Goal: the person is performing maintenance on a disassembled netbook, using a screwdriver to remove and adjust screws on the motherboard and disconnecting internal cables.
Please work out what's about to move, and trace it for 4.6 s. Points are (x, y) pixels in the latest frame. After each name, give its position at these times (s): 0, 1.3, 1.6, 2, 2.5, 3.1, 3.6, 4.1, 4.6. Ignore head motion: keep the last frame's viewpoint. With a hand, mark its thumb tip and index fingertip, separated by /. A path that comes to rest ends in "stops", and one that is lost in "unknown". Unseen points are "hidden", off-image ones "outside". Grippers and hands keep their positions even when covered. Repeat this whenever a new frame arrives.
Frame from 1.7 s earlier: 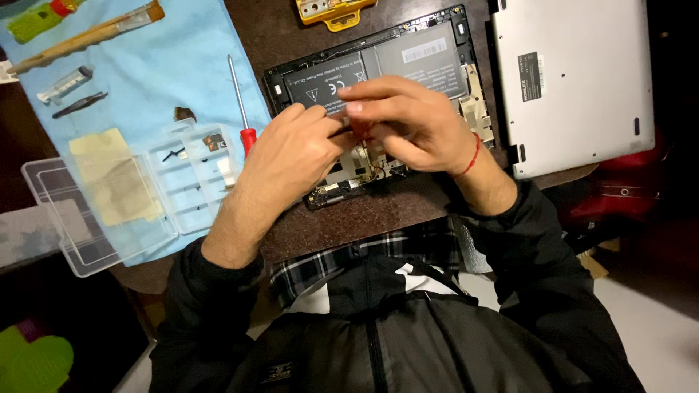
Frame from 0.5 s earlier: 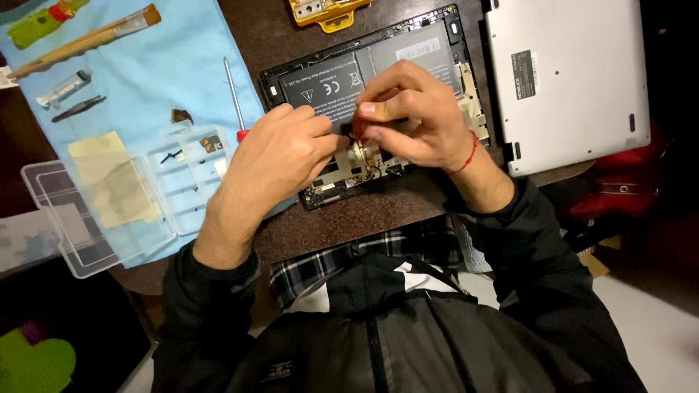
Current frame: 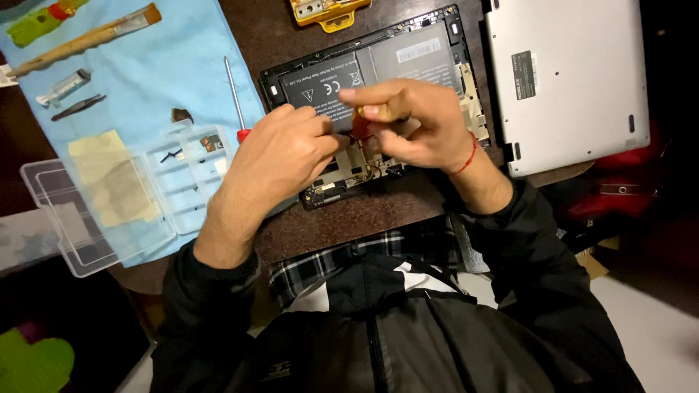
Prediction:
red and yellow screwdriver: (362, 123) (359, 123) (361, 124) (360, 126) (359, 126) (361, 121) (358, 123) (366, 113) (403, 75)
left hand: (334, 149)/(319, 160) (332, 150)/(318, 159) (332, 150)/(320, 158) (329, 151)/(324, 155) (329, 151)/(321, 157) (333, 149)/(323, 155) (329, 147)/(313, 160) (330, 147)/(325, 150) (336, 150)/(346, 144)
right hand: (374, 124)/(371, 120) (360, 143)/(372, 121) (364, 130)/(375, 119) (356, 141)/(366, 121) (370, 133)/(370, 124) (363, 128)/(379, 119) (365, 131)/(368, 121) (375, 112)/(376, 102) (414, 79)/(428, 52)

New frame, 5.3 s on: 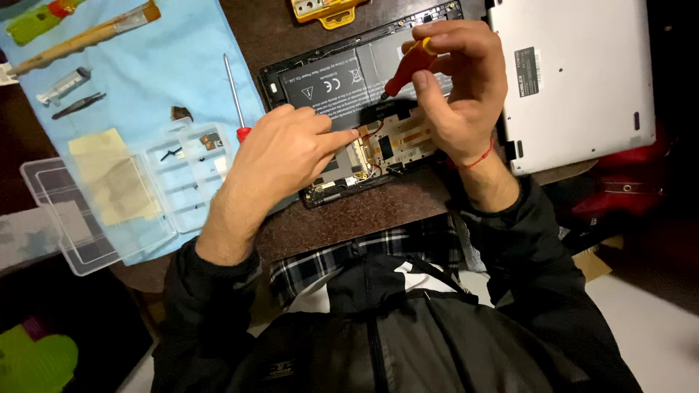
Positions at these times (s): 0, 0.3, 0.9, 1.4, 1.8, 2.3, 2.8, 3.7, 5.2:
red and yellow screwdriver: (408, 68) (409, 67) (403, 67) (404, 67) (422, 58) (442, 64) (427, 78) (425, 78) (432, 163)
left hand: (333, 148)/(351, 139) (326, 145)/(351, 134) (310, 96)/(327, 89) (196, 146)/(206, 130) (125, 227)/(131, 212) (172, 247)/(187, 250) (165, 243)/(192, 252) (192, 221)/(209, 240) (341, 182)/(348, 182)
right hand: (422, 69)/(436, 44) (422, 69)/(438, 41) (415, 77)/(427, 28) (417, 62)/(434, 41) (440, 50)/(457, 33) (459, 61)/(459, 46) (445, 80)/(442, 66) (441, 75)/(443, 58) (443, 175)/(450, 146)

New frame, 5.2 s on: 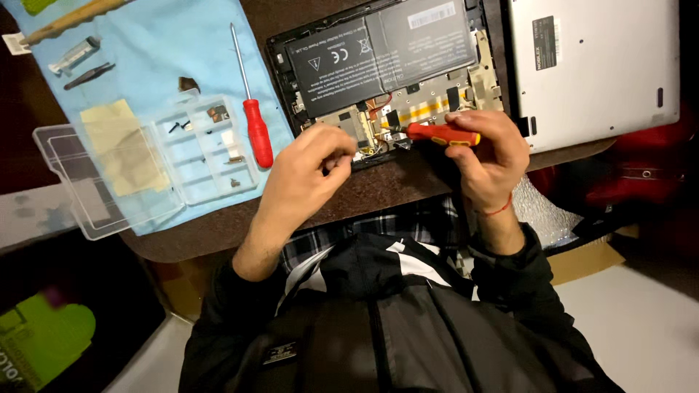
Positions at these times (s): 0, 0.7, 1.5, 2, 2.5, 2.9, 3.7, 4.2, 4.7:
left hand: (346, 154)/(354, 153) (363, 148)/(367, 151) (369, 147)/(372, 152) (361, 158)/(358, 154) (369, 145)/(363, 151) (371, 151)/(362, 149) (373, 150)/(365, 148) (366, 164)/(366, 157) (358, 159)/(358, 152)

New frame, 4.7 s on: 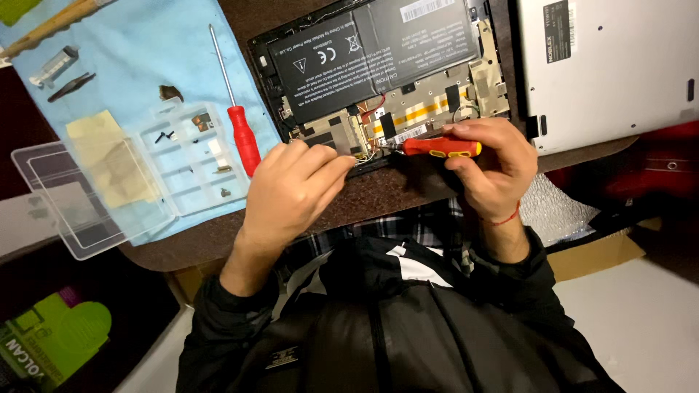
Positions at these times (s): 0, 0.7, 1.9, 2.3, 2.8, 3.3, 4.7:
red and yellow screwdriver: (440, 147) (440, 146) (419, 122) (411, 131) (409, 133) (407, 137) (369, 145)
left hand: (348, 168)/(348, 160) (360, 167)/(360, 159) (338, 176)/(339, 168) (323, 174)/(322, 167) (326, 170)/(327, 164) (351, 175)/(356, 160) (352, 173)/(347, 176)
right hand: (443, 162)/(455, 128) (443, 161)/(455, 128) (423, 132)/(428, 89) (413, 141)/(422, 95) (415, 145)/(424, 101) (407, 147)/(415, 102) (369, 154)/(363, 136)

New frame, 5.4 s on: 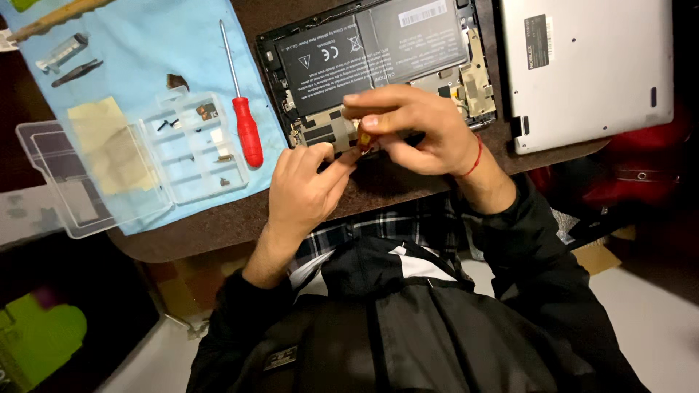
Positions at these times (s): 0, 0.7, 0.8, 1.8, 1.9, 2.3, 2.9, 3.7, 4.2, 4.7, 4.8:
left hand: (351, 163)/(352, 160) (333, 154)/(336, 143) (332, 155)/(334, 147) (342, 162)/(341, 163) (351, 164)/(355, 153) (352, 164)/(354, 152) (350, 164)/(348, 157) (351, 162)/(350, 157) stops
right hand: (369, 134)/(359, 127) (360, 159)/(358, 148) (362, 150)/(352, 144) (364, 155)/(370, 145) (368, 152)/(365, 145) (367, 150)/(361, 146) (362, 155)/(370, 143) (362, 150)/(358, 148) (362, 160)/(367, 147) (361, 161)/(365, 147) (362, 148)/(358, 146)

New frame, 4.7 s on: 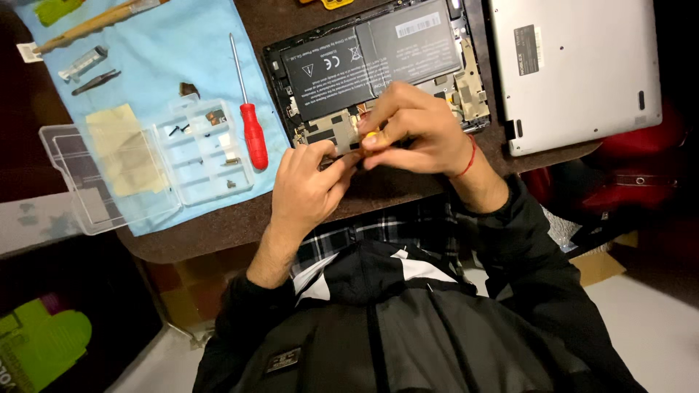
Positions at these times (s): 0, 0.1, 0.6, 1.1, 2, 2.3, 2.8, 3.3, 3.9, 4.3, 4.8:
red and yellow screwdriver: (369, 142) (364, 141) (367, 145) (369, 144) (365, 144) (362, 145) (365, 143) (393, 116) (411, 184) (407, 184) (405, 182)
left hand: (353, 166)/(353, 157) (353, 166)/(356, 157) (346, 164)/(346, 158) (336, 159)/(339, 153) (339, 158)/(340, 153) (339, 158)/(341, 155) (339, 158)/(339, 155) (354, 168)/(355, 156) (350, 164)/(351, 154) stops
right hand: (361, 160)/(365, 147) (362, 147)/(358, 145) (362, 164)/(365, 151) (362, 165)/(366, 148) (358, 155)/(360, 145) (356, 153)/(354, 145) (358, 151)/(358, 139) (391, 128)/(400, 84) (401, 199)/(433, 187) (396, 200)/(427, 190) (402, 198)/(423, 193)

